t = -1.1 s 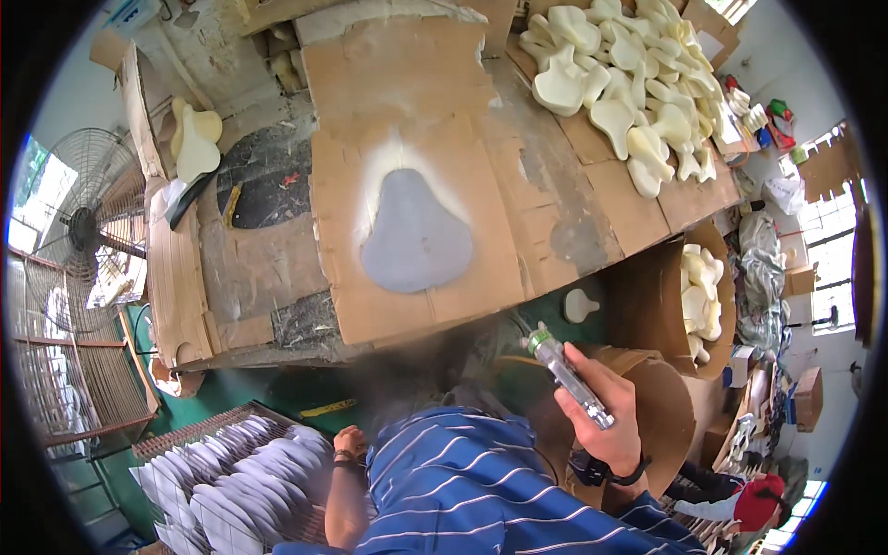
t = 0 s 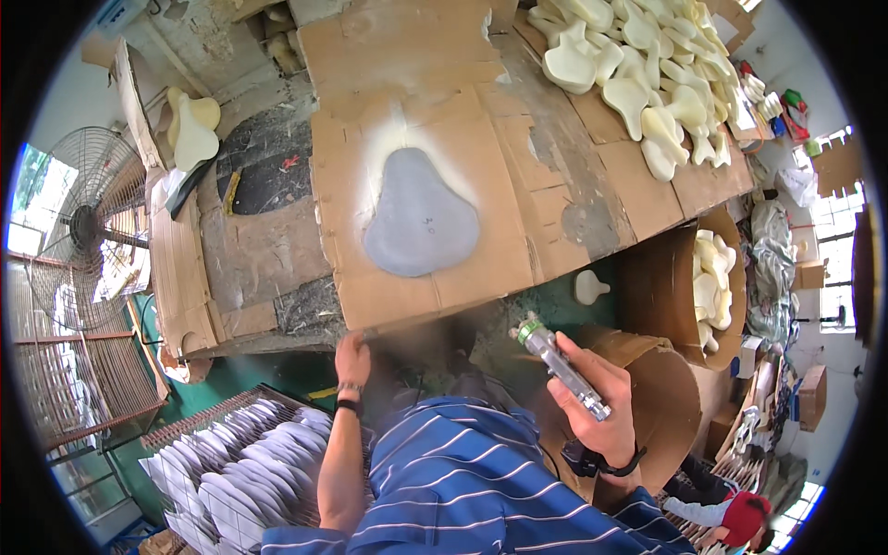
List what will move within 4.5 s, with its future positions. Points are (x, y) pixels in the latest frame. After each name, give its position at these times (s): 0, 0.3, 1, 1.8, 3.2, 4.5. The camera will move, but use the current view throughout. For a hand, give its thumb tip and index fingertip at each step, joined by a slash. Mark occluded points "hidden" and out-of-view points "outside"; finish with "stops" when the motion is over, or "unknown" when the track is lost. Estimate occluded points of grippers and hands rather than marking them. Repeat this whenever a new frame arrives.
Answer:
metal spray gun with green collar: (559, 366) (569, 359) (576, 356) (577, 387) (574, 413) (561, 374)
gray saddle-shaped fabric cover: (419, 218) (419, 218) (419, 218) (419, 218) (419, 218) (392, 130)
left hand: (362, 346)/(358, 334) (386, 292)/(381, 261) (366, 352)/(357, 332) (360, 419)/(355, 409) (344, 366)/(343, 359) (333, 136)/(336, 122)
right hand: (554, 385)/(560, 339) (563, 381)/(572, 333) (570, 375)/(578, 329) (565, 408)/(578, 361) (579, 431)/(580, 387) (559, 394)/(565, 350)

